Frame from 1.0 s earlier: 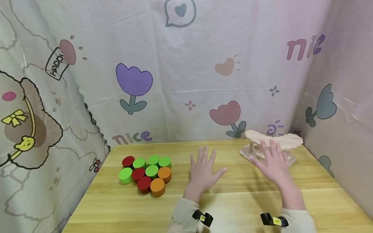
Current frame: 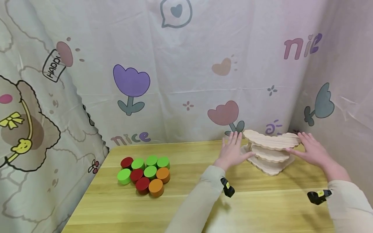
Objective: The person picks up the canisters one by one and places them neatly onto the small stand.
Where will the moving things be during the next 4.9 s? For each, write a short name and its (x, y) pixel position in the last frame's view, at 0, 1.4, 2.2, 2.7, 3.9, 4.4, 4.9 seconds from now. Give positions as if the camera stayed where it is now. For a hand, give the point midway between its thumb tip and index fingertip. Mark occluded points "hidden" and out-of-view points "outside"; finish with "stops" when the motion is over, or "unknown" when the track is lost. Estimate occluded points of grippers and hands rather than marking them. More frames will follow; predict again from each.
tiered wooden stand: (271, 151) (266, 154) (251, 162) (238, 166) (216, 171) stops
left hand: (246, 143) (245, 145) (229, 154) (215, 159) unknown
right hand: (292, 142) (286, 146) (271, 152) (258, 156) (235, 159) stops

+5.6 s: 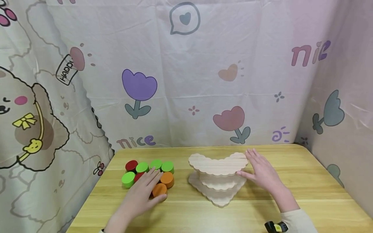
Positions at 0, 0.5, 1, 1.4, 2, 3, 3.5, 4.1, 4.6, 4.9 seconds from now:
orange canister: (160, 191) (160, 191) (160, 192) (161, 192) (169, 181) (190, 164) (208, 160) (227, 158) (234, 156) (237, 154)
left hand: (160, 186) (155, 192) (156, 195) (157, 196) (164, 183) (185, 166) (204, 163) (223, 160) (232, 158) (235, 155)

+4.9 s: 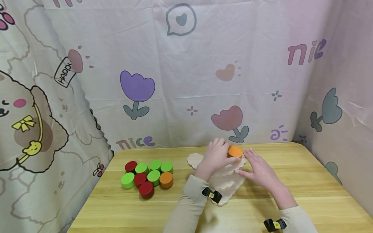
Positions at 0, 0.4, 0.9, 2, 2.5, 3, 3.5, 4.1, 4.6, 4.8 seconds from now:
left hand: (233, 154) (235, 152) (235, 152) (206, 166) (191, 173) (173, 180) (153, 188) (141, 190) stops

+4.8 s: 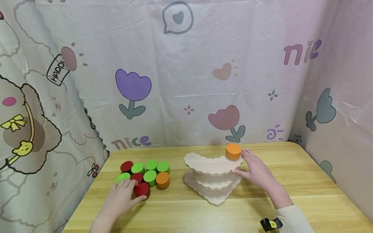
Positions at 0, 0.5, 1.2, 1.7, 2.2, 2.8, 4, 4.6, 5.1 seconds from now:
red canister: (142, 190) (144, 193) (146, 194) (154, 190) (161, 180) (168, 169) (196, 160) (209, 158) (216, 157)
left hand: (136, 193) (138, 196) (141, 196) (148, 192) (155, 183) (163, 172) (192, 162) (205, 160) (212, 158)

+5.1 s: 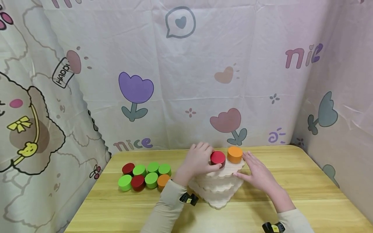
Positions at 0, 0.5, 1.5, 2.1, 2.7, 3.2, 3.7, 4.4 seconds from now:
left hand: (214, 161) (217, 159) (217, 160) (198, 167) (180, 178) (166, 184) (160, 184) (160, 185)

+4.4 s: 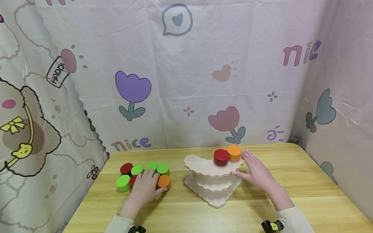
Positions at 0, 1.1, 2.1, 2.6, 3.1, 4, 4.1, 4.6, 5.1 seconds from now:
orange canister: (164, 183) (169, 186) (177, 176) (183, 169) (191, 164) (204, 160) (204, 160) stops
left hand: (158, 185) (163, 188) (171, 177) (177, 170) (185, 165) (198, 161) (199, 160) (200, 159) (202, 159)

